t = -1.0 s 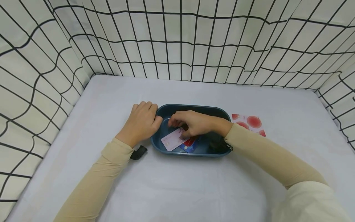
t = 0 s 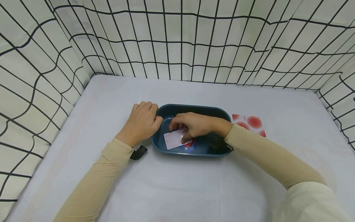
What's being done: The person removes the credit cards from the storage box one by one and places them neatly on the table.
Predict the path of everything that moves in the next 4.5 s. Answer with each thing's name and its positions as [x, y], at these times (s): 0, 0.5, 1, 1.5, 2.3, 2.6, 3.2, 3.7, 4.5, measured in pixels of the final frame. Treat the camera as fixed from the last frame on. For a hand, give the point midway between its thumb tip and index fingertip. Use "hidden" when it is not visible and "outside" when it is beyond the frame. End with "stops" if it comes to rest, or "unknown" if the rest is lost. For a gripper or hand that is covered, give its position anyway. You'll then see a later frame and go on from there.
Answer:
pale pink patterned card: [177, 139] [180, 140] [181, 142] [184, 143] [185, 142] [185, 141] [182, 138] [179, 136] [180, 135]
right hand: [169, 136] [170, 135] [171, 135] [174, 135] [174, 132] [174, 131] [173, 128] [171, 125] [174, 127]

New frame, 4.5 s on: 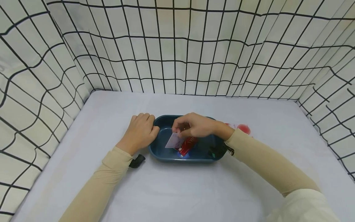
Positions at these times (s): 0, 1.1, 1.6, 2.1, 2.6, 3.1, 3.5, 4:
pale pink patterned card: [175, 141] [186, 135] [195, 130] [204, 129] [214, 127] [224, 125] [231, 122] [241, 116]
right hand: [170, 135] [183, 128] [193, 124] [203, 122] [214, 121] [225, 120] [233, 117] [240, 111]

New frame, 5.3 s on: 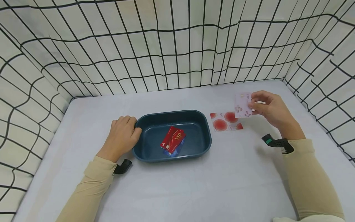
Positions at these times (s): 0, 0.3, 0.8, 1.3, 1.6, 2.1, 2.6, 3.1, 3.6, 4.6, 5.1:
pale pink patterned card: [243, 105] [246, 106] [246, 110] [248, 113] [248, 115] [248, 117] [247, 118] [246, 118] [246, 118] [242, 121] [242, 121]
right hand: [240, 102] [243, 103] [243, 106] [244, 108] [244, 110] [243, 112] [243, 112] [242, 113] [241, 112] [235, 109] [216, 106]

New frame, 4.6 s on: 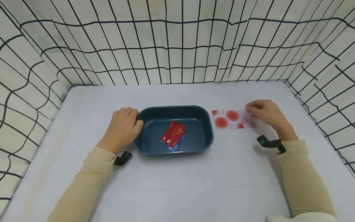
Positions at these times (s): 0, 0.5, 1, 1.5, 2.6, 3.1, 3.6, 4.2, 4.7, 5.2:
right hand: [238, 108] [220, 103] [207, 105] [195, 112] [172, 125] [165, 132] [159, 131] [155, 128] [157, 135] [158, 136]

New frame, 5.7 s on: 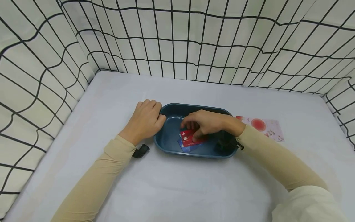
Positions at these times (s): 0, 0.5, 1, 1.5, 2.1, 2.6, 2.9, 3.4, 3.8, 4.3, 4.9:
red VIP card: [194, 137] [196, 138] [196, 138] [193, 136] [193, 134] [193, 134] [191, 134] [191, 133] [191, 131] [195, 131] [198, 130]
right hand: [179, 134] [180, 135] [182, 135] [181, 131] [181, 127] [182, 126] [182, 125] [185, 123] [186, 120] [189, 122] [193, 120]

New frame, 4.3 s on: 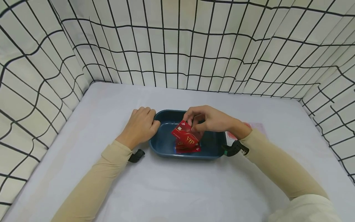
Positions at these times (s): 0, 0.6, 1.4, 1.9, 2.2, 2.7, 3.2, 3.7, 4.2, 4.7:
red VIP card: [187, 134] [190, 132] [195, 125] [205, 121] [213, 120] [225, 116] [235, 115] [245, 114] [256, 111] [265, 112]
right hand: [181, 126] [185, 124] [193, 116] [205, 112] [213, 111] [226, 108] [235, 107] [245, 107] [257, 103] [265, 104]

